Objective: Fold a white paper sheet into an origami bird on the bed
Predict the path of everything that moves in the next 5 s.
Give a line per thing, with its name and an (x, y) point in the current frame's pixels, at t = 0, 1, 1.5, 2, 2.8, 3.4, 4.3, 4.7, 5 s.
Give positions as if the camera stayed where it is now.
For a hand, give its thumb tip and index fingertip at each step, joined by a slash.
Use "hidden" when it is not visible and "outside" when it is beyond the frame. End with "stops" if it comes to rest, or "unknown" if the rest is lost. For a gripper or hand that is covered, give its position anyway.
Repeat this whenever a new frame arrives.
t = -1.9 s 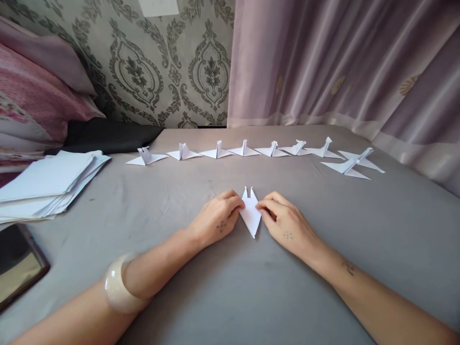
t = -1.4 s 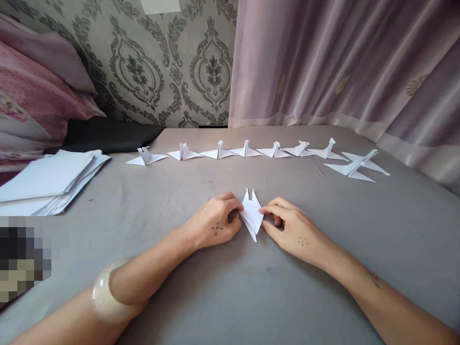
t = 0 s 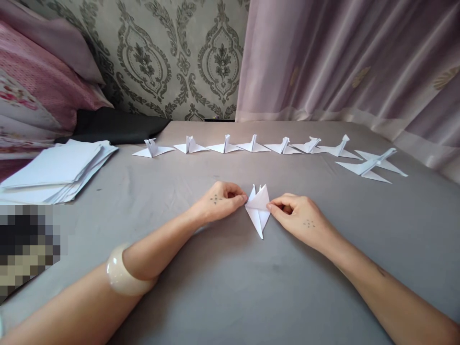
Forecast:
white paper origami bird: (258, 208) (259, 209) (259, 208) (260, 209) (260, 210) (260, 211) (257, 206) (262, 191) (268, 208)
left hand: (247, 197)/(247, 204) (249, 203)/(245, 209) (248, 205)/(243, 210) (251, 215)/(254, 218) (243, 220)/(252, 216) (244, 218)/(254, 213) (264, 221)/(261, 205) (258, 191)/(265, 199) (265, 200)/(266, 208)
right hand: (271, 206)/(270, 214) (269, 206)/(269, 212) (268, 205)/(272, 214) (278, 218)/(264, 219) (286, 224)/(276, 229) (289, 221)/(273, 220) (278, 217)/(264, 199) (281, 202)/(283, 192) (276, 205)/(267, 214)

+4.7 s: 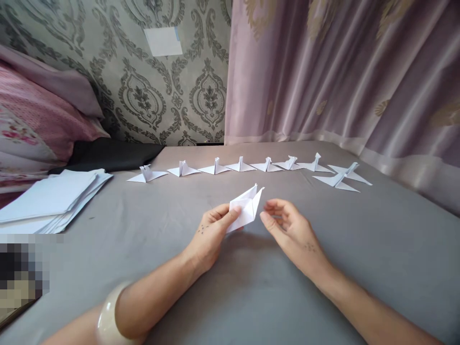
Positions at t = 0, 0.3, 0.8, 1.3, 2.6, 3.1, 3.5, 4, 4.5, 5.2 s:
white paper origami bird: (246, 207) (253, 223) (250, 233) (250, 233) (250, 221) (249, 222) (250, 219) (249, 221) (250, 222) (251, 233)
left hand: (242, 207)/(250, 214) (249, 215)/(252, 222) (240, 226)/(242, 222) (238, 240)/(243, 233) (241, 226)/(238, 234) (241, 227)/(237, 234) (242, 232)/(250, 235) (235, 255)/(241, 250) (225, 221)/(236, 222) (234, 234)/(242, 225)
right hand: (263, 216)/(265, 207) (259, 219)/(254, 228) (262, 227)/(264, 229) (267, 237)/(261, 238) (262, 227)/(261, 235) (262, 227)/(262, 236) (265, 230)/(257, 234) (271, 249)/(255, 240) (282, 231)/(270, 233) (279, 250)/(256, 248)

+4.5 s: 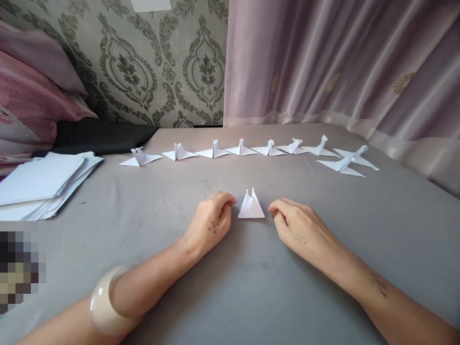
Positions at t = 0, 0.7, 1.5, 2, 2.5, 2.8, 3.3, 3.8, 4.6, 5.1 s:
white paper origami bird: (251, 207) (252, 218) (252, 212) (251, 214) (250, 218) stops
left hand: (224, 206)/(236, 207) (234, 219)/(242, 211) (245, 214)/(253, 214) (247, 212)/(247, 215) (259, 208)/(254, 206) (257, 207)/(254, 210) (256, 207)/(256, 213) (254, 208)/(257, 216) (254, 206)/(261, 205) (257, 206)/(266, 205)
right hand: (284, 217)/(271, 219) (280, 235)/(257, 233) (266, 218)/(256, 212) (258, 213)/(257, 220) (256, 212)/(260, 212) (262, 213)/(263, 210) (261, 209)/(258, 210) (254, 198)/(260, 214) (255, 201)/(257, 209) (256, 203)/(258, 209)

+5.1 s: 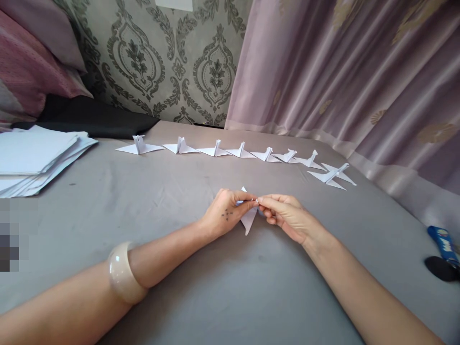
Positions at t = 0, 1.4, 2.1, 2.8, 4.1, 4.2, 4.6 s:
white paper origami bird: (249, 214) (249, 212) (250, 211) (250, 210) (245, 205) (246, 204) (251, 203)
left hand: (258, 202)/(265, 203) (256, 202)/(260, 207) (255, 204)/(257, 210) (256, 201)/(258, 205) (237, 203)/(238, 199) (238, 201)/(238, 194) (251, 209)/(248, 203)
right hand: (258, 200)/(258, 206) (258, 203)/(262, 208) (260, 206)/(267, 209) (265, 204)/(261, 201) (254, 219)/(252, 224) (247, 224)/(251, 223) (264, 207)/(257, 208)

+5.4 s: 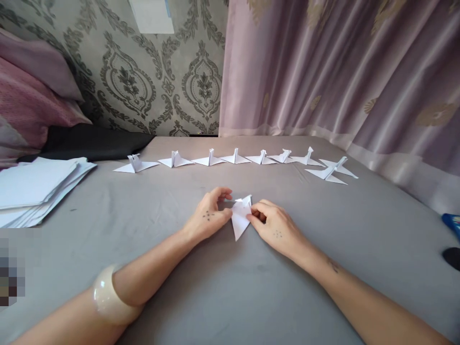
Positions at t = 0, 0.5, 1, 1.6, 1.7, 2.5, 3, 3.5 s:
white paper origami bird: (241, 215) (241, 218) (240, 218) (240, 224) stops
left hand: (226, 211)/(233, 195) (241, 208)/(240, 206) (243, 208)/(242, 208) (243, 209)/(246, 215) (245, 211)/(246, 218) (246, 212)/(250, 215) (248, 212)/(255, 215) (248, 212)/(256, 215)
right hand: (252, 215)/(251, 221) (252, 212)/(250, 208) (250, 209)/(247, 209) (244, 205)/(247, 217) (244, 205)/(250, 220) (249, 209)/(250, 214) (250, 212)/(255, 215) (249, 214)/(258, 215)

